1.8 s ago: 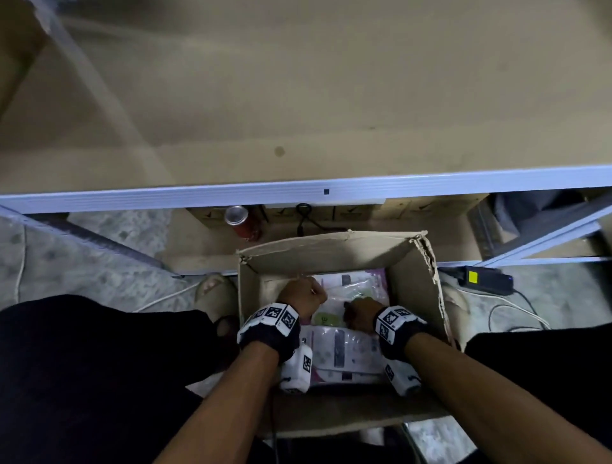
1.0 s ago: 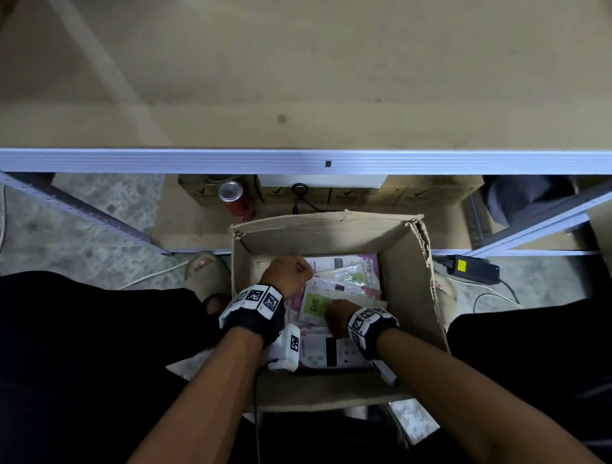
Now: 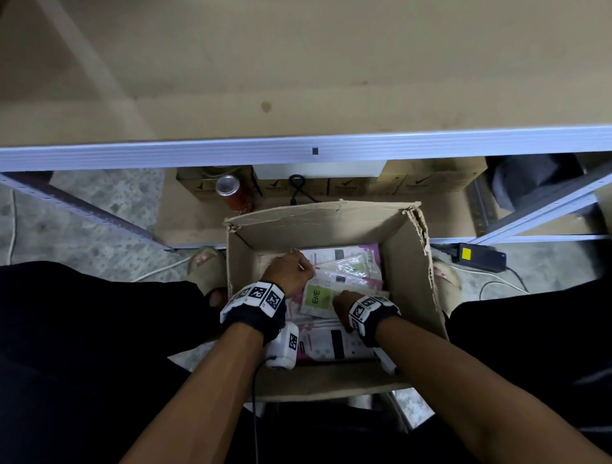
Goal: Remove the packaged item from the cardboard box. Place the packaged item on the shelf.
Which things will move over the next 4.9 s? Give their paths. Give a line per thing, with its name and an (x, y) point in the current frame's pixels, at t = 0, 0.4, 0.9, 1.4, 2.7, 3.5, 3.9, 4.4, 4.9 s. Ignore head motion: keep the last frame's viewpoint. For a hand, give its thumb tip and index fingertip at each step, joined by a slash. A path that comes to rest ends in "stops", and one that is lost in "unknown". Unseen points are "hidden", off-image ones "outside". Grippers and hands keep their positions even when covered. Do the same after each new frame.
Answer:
pink and white packet bundle: (333, 342) (333, 343) (342, 309) (332, 256) (343, 240) (338, 254) (349, 257) (402, 86) (285, 55)
teal and white packet bundle: hidden hidden hidden (341, 338) (354, 322) (355, 314) (348, 308) (312, 199) (178, 30)
left hand: (311, 268)/(311, 270) (315, 268)/(313, 271) (301, 267)/(298, 266) (316, 295)/(315, 296) (326, 294)/(336, 278) (329, 287)/(333, 285) (331, 275)/(327, 273) (238, 159)/(242, 158) (122, 30)/(139, 47)
right hand: (352, 326)/(339, 305) (354, 328)/(339, 306) (361, 288)/(357, 280) (363, 241)/(354, 224) (377, 224)/(365, 215) (370, 225)/(358, 220) (392, 225)/(380, 223) (467, 136)/(472, 127) (336, 62)/(338, 66)

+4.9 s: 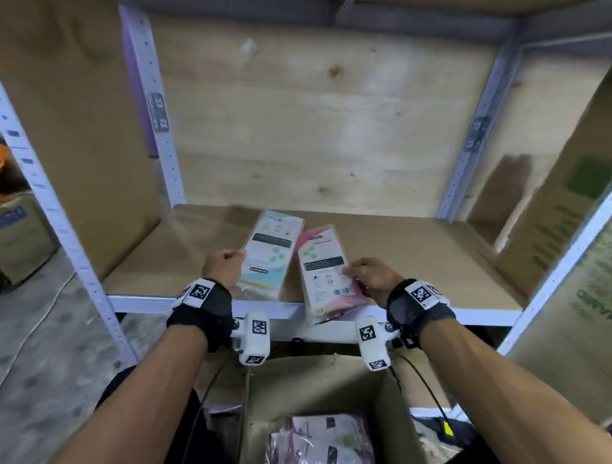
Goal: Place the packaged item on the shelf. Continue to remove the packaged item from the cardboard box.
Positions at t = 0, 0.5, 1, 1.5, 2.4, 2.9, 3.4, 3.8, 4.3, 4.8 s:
pink and white packet bundle: (327, 271) (285, 248) (248, 227) (239, 226) (244, 238) stops
teal and white packet bundle: (270, 253) (236, 240) (214, 223) (209, 221) (207, 232) stops
cream packet bundle with green label: hidden hidden hidden hidden hidden hidden (329, 435) (329, 435) (329, 447) (330, 451)
left hand: (245, 250)/(246, 257) (215, 233)/(214, 239) (192, 218)/(194, 224) (200, 221)/(196, 217) (307, 373)/(311, 379) (323, 437)/(318, 447) (305, 440)/(302, 457) (297, 417)/(298, 430) (297, 407)/(297, 432) (300, 441)/(300, 445)
right hand: (346, 274)/(347, 276) (299, 249)/(300, 251) (261, 237)/(265, 228) (258, 232)/(262, 226) (368, 370)/(361, 370) (354, 433)/(352, 441) (353, 459)/(349, 443) (348, 461)/(343, 462) outside outside

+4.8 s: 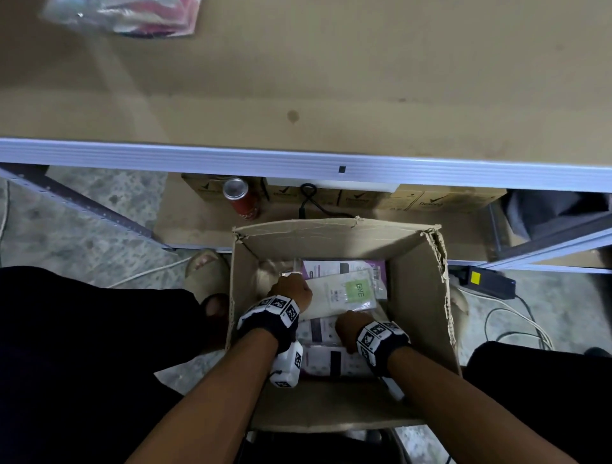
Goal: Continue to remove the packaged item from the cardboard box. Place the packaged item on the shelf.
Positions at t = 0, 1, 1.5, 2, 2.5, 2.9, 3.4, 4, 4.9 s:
pink and white packet bundle: (330, 360) (333, 333) (332, 331) (334, 337) (346, 329) (395, 309) (497, 93) outside outside
cream packet bundle with green label: (335, 294) (343, 301) (346, 300) (336, 298) (332, 278) (359, 208) outside outside outside
left hand: (302, 289)/(303, 289) (318, 285)/(321, 280) (320, 280)/(327, 280) (329, 273)/(335, 279) (320, 252)/(325, 264) (327, 169)/(321, 187) outside outside outside
right hand: (350, 339)/(345, 331) (370, 342)/(364, 328) (370, 335)/(366, 325) (372, 314)/(364, 302) (391, 294)/(379, 288) (477, 239)/(465, 242) (585, 92)/(602, 80) outside outside

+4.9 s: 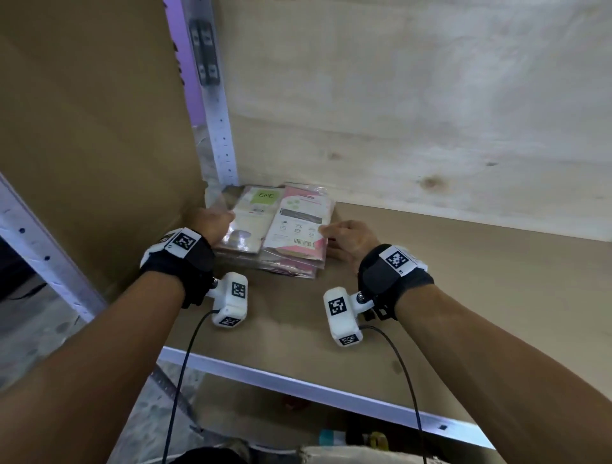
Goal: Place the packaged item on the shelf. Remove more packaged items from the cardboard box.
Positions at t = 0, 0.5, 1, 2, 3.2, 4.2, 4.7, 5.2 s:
pink and white packet bundle: (299, 228) (297, 241) stops
cream packet bundle with green label: (250, 221) (243, 239) stops
left hand: (234, 212)/(225, 221) (237, 211)/(241, 210) (372, 411)/(370, 452) outside outside outside outside outside
right hand: (321, 232)/(327, 231) (345, 253)/(342, 244) outside outside outside outside outside outside

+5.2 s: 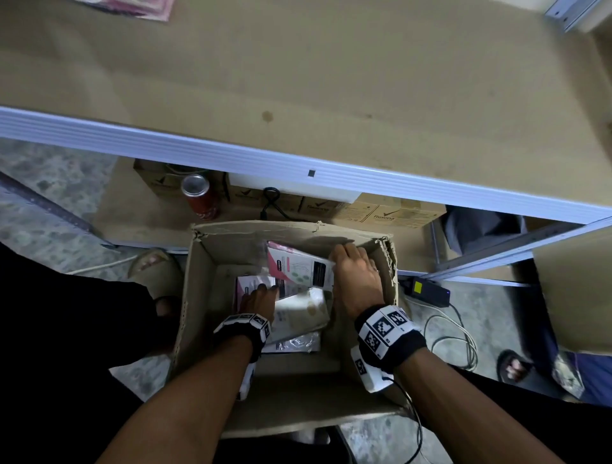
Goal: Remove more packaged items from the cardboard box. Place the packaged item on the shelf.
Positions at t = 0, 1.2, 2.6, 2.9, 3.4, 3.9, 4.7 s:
pink and white packet bundle: (303, 269) (344, 255) outside outside outside outside outside
cream packet bundle with green label: (296, 317) (312, 289) outside outside outside outside outside
left hand: (267, 308)/(273, 294) (288, 250)/(297, 253) outside outside outside outside (292, 309)/(280, 317)
right hand: (339, 272)/(333, 252) (399, 238)/(376, 226) outside outside outside outside (344, 311)/(340, 316)

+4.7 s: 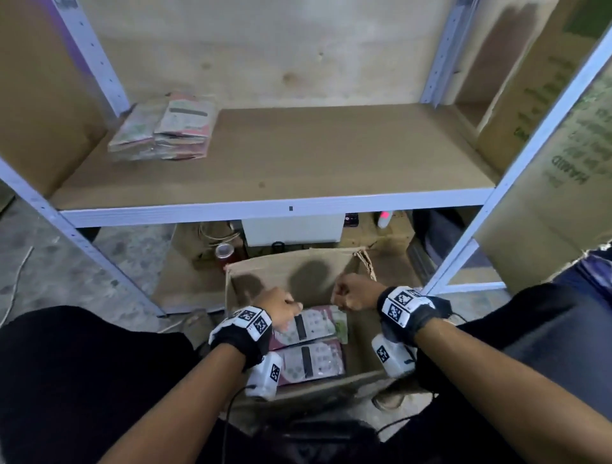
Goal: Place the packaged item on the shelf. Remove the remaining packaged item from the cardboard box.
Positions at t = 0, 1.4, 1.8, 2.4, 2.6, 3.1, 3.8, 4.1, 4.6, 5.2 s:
pink and white packet bundle: (308, 362) (308, 362) (306, 354) (303, 343) (307, 360) (305, 364) (306, 365) (306, 360) (310, 340) (310, 247)
cream packet bundle with green label: (339, 325) (339, 325) (339, 325) (339, 325) (339, 325) (339, 325) (315, 324) (309, 316) (289, 304) (271, 199)
left hand: (301, 306)/(294, 317) (282, 326)/(281, 334) (281, 325)/(280, 331) (281, 321)/(280, 328) (291, 314)/(294, 313) (291, 319)/(296, 308) (290, 331)/(290, 328) (289, 314)/(289, 315) (272, 287)/(278, 294) (251, 178)/(255, 176)
right hand: (337, 299)/(336, 304) (315, 350)/(302, 342) unknown

